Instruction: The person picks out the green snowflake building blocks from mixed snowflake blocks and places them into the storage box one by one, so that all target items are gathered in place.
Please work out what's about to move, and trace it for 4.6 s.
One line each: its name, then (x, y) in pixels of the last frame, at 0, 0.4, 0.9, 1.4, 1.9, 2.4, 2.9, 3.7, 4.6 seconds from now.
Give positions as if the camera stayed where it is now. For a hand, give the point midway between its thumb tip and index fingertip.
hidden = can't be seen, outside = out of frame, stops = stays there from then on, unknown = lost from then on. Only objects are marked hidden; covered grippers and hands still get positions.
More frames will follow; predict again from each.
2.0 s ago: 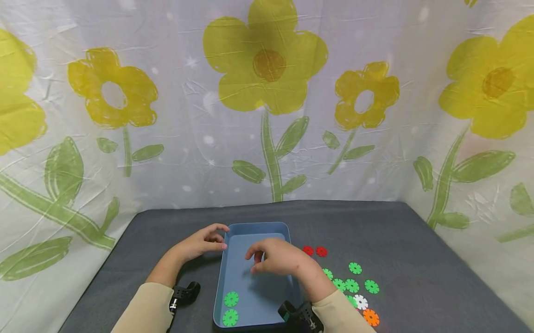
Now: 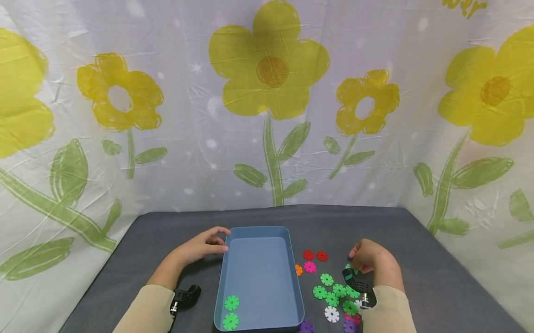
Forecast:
green snowflake block: (351, 268) (342, 258) (337, 241) (307, 222) (261, 243) (241, 266) (236, 283) (232, 287) (232, 287)
right hand: (344, 261) (335, 258) (329, 243) (298, 224) (257, 244) (236, 267) (231, 276) (263, 242) (325, 268)

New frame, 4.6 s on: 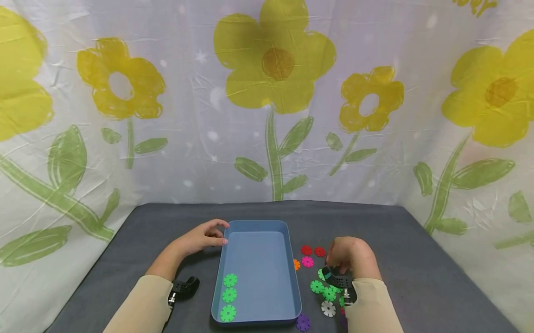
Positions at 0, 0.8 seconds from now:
right hand: (323, 264) (314, 254)

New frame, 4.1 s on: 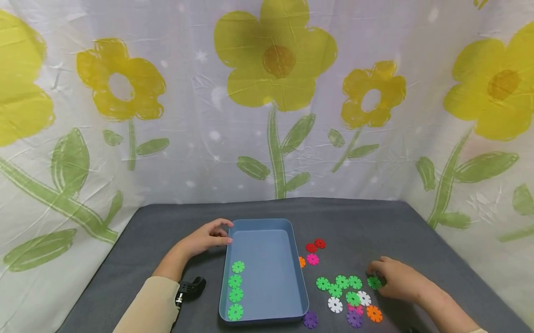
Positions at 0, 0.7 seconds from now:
green snowflake block: (375, 282) (360, 258)

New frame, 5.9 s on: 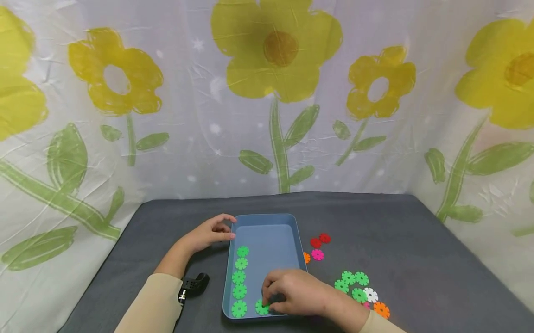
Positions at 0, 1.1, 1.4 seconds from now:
green snowflake block: (341, 287) (341, 286) (332, 272)
right hand: (261, 303) (326, 277) (325, 273)

